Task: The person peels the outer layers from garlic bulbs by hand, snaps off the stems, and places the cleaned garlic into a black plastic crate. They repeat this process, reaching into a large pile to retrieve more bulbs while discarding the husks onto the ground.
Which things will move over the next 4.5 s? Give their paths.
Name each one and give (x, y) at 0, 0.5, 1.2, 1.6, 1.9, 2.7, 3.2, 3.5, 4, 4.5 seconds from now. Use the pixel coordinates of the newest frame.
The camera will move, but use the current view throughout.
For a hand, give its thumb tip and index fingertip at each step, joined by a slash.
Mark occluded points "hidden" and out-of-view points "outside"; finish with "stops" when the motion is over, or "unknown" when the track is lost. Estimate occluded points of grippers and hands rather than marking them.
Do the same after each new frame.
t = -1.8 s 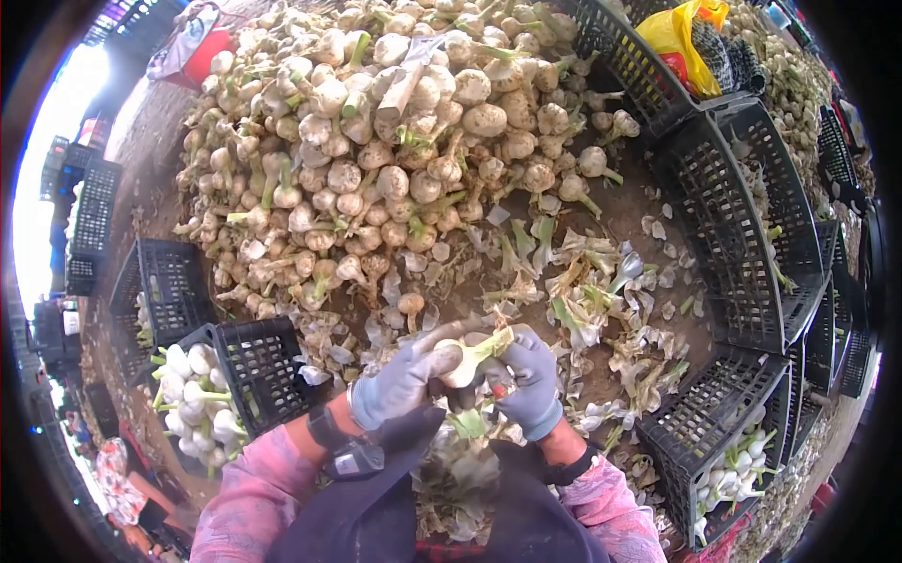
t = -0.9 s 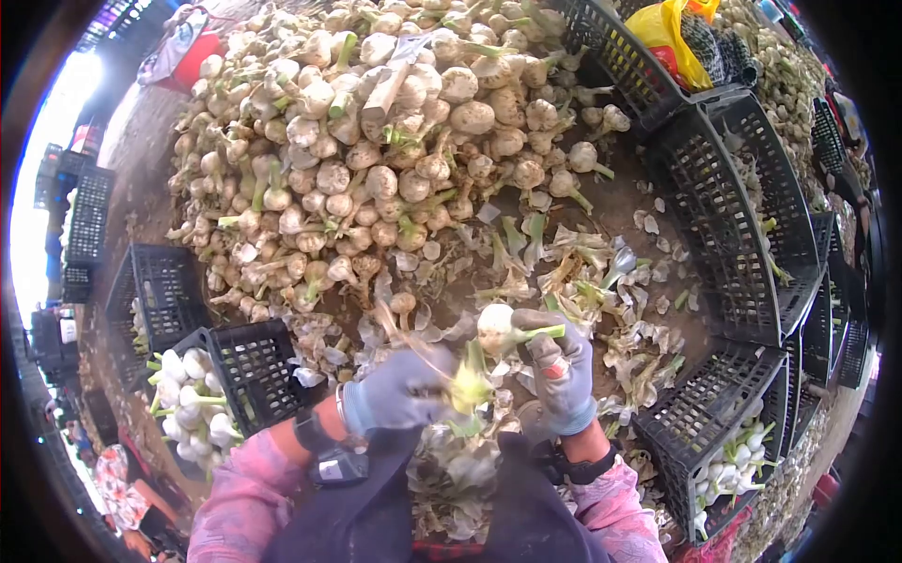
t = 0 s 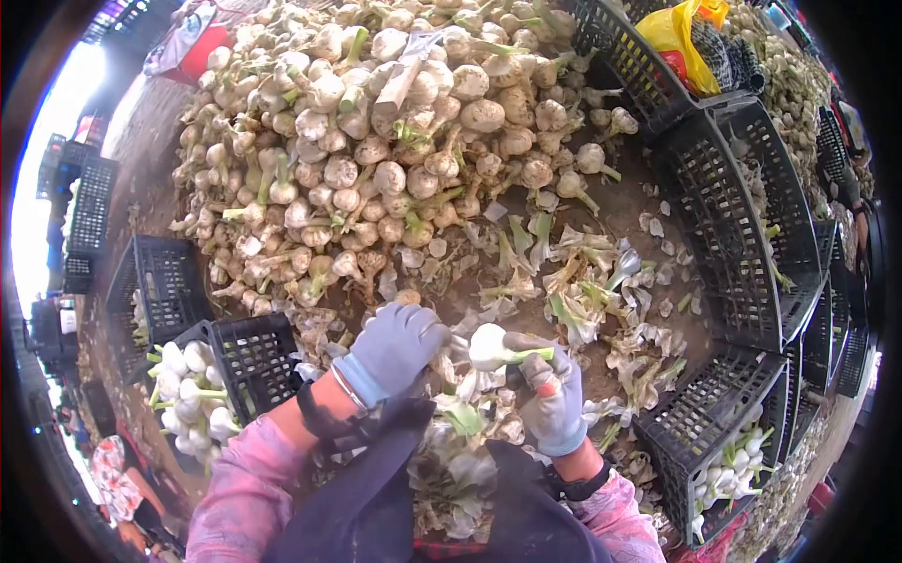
garlic bulb with green stem: (489, 348) (567, 342) hidden hidden hidden hidden hidden hidden hidden hidden
small garlic bulb with dry stem: (407, 298) (428, 311) (461, 332) (473, 346) (476, 350) (472, 351) (472, 350) (463, 336) (485, 394) (492, 357)
left hand: (422, 351)/(440, 332) (418, 321)/(417, 280) (469, 352)/(461, 301) (479, 370)/(480, 313) (486, 374)/(488, 316) (484, 371)/(476, 322) (470, 368)/(480, 327) (460, 340)/(478, 310) (471, 420)/(499, 361) (472, 378)/(490, 328)
right hand: (528, 363)/(514, 343) (602, 335)/(585, 338) (486, 337)/(468, 338) (506, 346)/(488, 329) (510, 349)/(491, 330) (489, 362)/(489, 331) (496, 365)/(501, 323) (500, 348)/(494, 324) (543, 327)/(541, 308) (509, 369)/(492, 330)

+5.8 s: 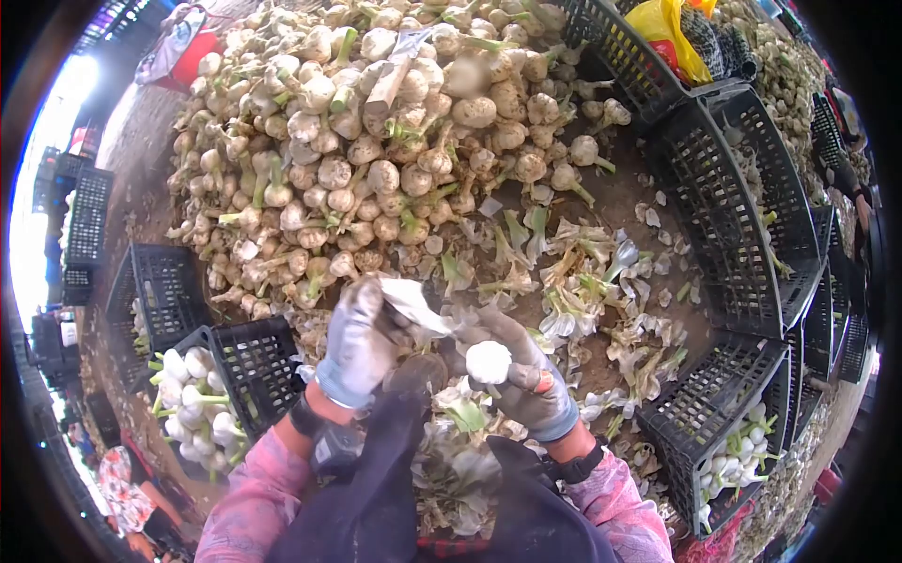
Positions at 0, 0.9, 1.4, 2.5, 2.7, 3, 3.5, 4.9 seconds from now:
garlic bulb with thick green stem: hidden (385, 284) (455, 334) (464, 337) (457, 339) (459, 327) (446, 351) (488, 360)
left hand: (369, 287)/(392, 287) (396, 296)/(375, 270) (471, 364)/(457, 305) (470, 356)/(472, 312) (464, 365)/(466, 312) (463, 353)/(454, 303) (447, 379)/(456, 313) (421, 312)/(428, 314)
right hand: (518, 373)/(487, 314) (482, 367)/(459, 368) (522, 338)/(512, 301) (494, 358)/(491, 334) (489, 360)/(487, 337) (482, 363)/(477, 341) (528, 343)/(525, 302) (506, 373)/(480, 309)

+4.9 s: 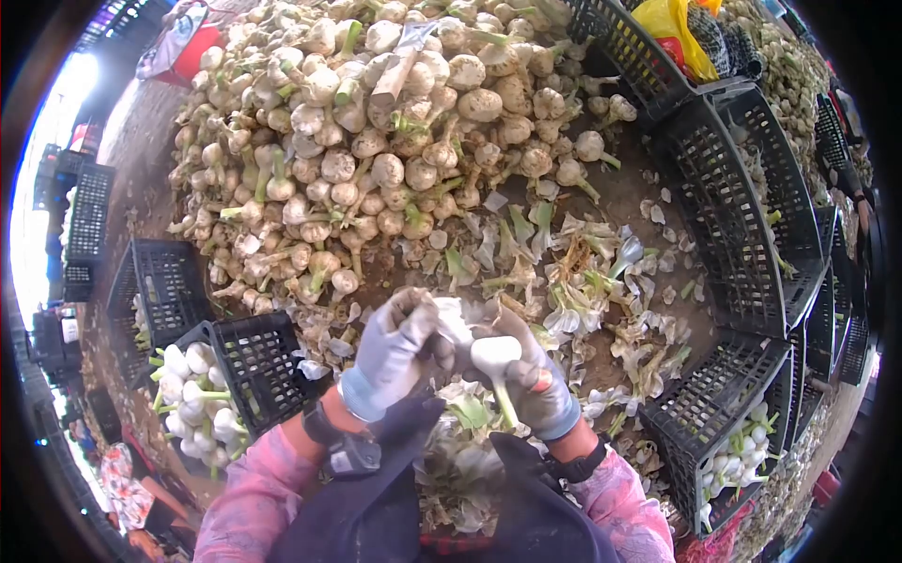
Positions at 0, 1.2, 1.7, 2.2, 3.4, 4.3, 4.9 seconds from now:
round garlic bulb with pale stem: (344, 281) (468, 335) (466, 338) (466, 337) (468, 365) (445, 351) (447, 361)
left hand: (428, 307)/(434, 309) (478, 373)/(458, 307) (482, 369)/(472, 306) (470, 364)/(472, 301) (447, 380)/(471, 335) (435, 349)/(455, 304) (445, 369)/(473, 300)
right hand: (513, 369)/(486, 304) (511, 331)/(485, 320) (502, 335)/(491, 335) (498, 339)/(498, 343) (509, 327)/(504, 324) (482, 350)/(481, 328) (496, 352)/(475, 335)

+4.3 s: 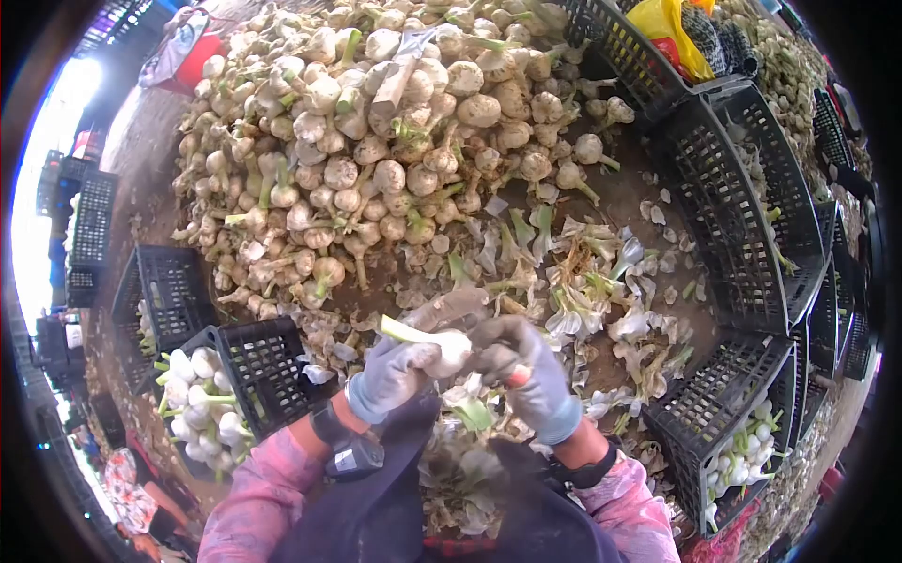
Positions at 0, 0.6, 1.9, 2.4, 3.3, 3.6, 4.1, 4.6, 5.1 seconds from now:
round garlic bulb with pale stem: (447, 352) (449, 362) (430, 344) (456, 355) hidden hidden hidden hidden hidden
garlic bulb with long thin green stem: hidden hidden hidden hidden hidden (470, 318) (484, 333) stops
left hand: (437, 350)/(456, 306) (446, 368)/(474, 302) (416, 316)/(451, 302) (461, 336)/(476, 285) (371, 263)/(355, 239) (476, 332)/(475, 316) (496, 363)/(490, 297) (491, 366)/(490, 304) (496, 355)/(494, 305)
right hand: (483, 351)/(482, 330) (497, 352)/(476, 336) (475, 351)/(480, 328) (496, 358)/(471, 324) (511, 347)/(488, 332) (480, 349)/(459, 310) (512, 331)/(488, 309) (507, 341)/(487, 313) (509, 339)/(504, 326)

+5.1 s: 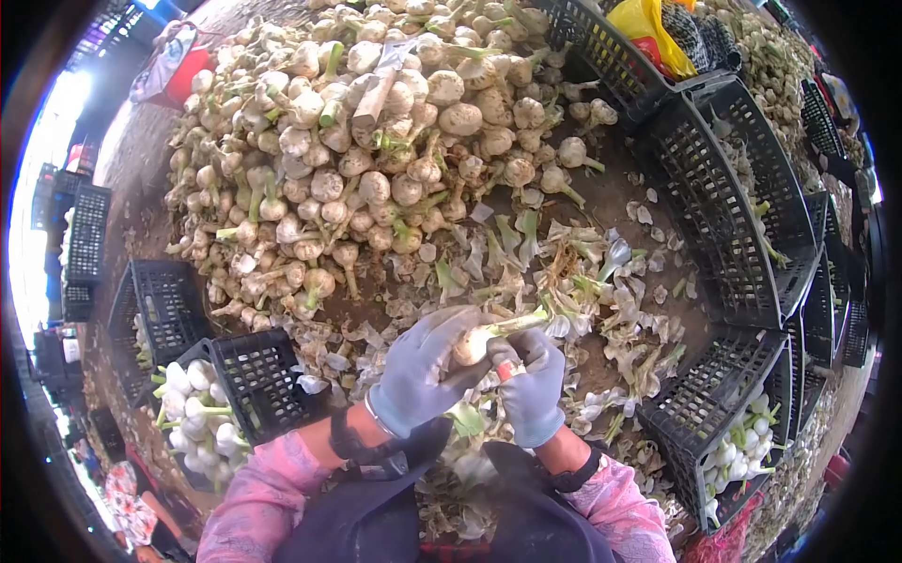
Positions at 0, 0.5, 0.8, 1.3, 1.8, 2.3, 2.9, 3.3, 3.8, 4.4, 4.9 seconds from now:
garlic bulb with long thin green stem: (471, 345) (449, 330) (464, 344) (464, 334) (453, 349) (451, 358) (450, 359) (430, 345) (459, 334) (628, 333) hidden
left hand: (479, 360)/(474, 311) (456, 341)/(466, 294) (474, 367)/(470, 302) (472, 355)/(462, 311) (461, 360)/(467, 323) (460, 383)/(448, 319) (458, 381)/(457, 344) (397, 338)/(417, 325) (431, 313)/(446, 305) (380, 274)/(370, 260) (368, 260)/(335, 246)
right hand: (493, 345)/(488, 332) (510, 346)/(505, 322) (485, 350)/(487, 328) (491, 352)/(494, 333) (499, 348)/(488, 344) (499, 359)/(510, 330) (477, 373)/(481, 346) (486, 378)/(483, 360) (469, 368)/(477, 344) (662, 349)/(622, 321) (605, 373)/(566, 379)

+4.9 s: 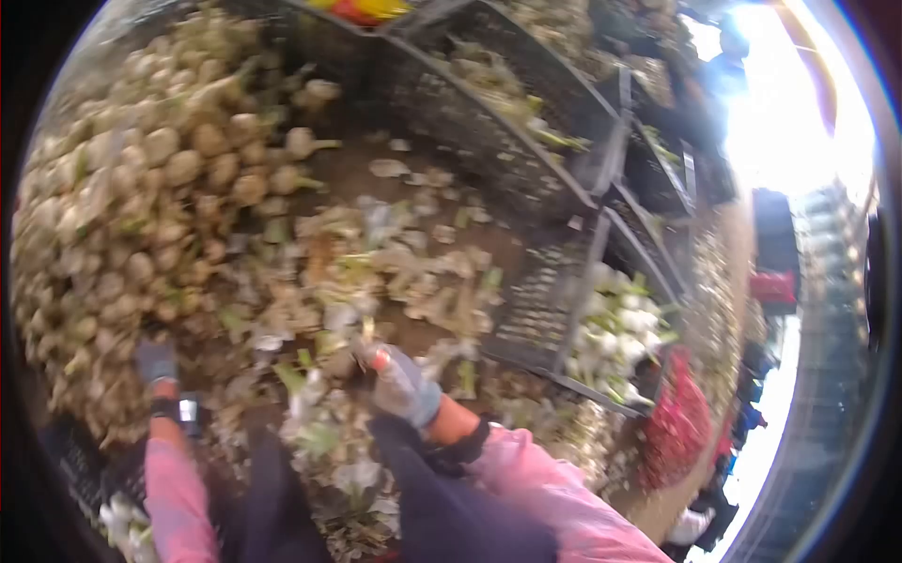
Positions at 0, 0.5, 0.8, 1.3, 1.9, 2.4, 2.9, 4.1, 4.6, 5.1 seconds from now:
garlic bulb with long pale green stem: hidden (244, 353) (245, 366) (235, 368) (240, 359) (231, 342) (209, 369) (218, 376) (214, 372) (204, 389)
left hand: (172, 333)/(145, 333) (265, 376)/(234, 329) (271, 387)/(235, 340) (268, 389)/(226, 342) (205, 357)/(251, 351) (237, 397)/(214, 332) (167, 367)/(182, 347) (195, 366)/(205, 360) (178, 363)/(200, 361) (156, 346)/(176, 357)
right hand: (362, 348)/(339, 367) (268, 340)/(258, 333) (259, 350)/(252, 343) (260, 352)/(250, 352) (280, 352)/(273, 341) (265, 360)/(254, 353) (307, 395)/(296, 374) (240, 371)/(238, 356) (236, 377)/(237, 363) (217, 396)/(210, 361)

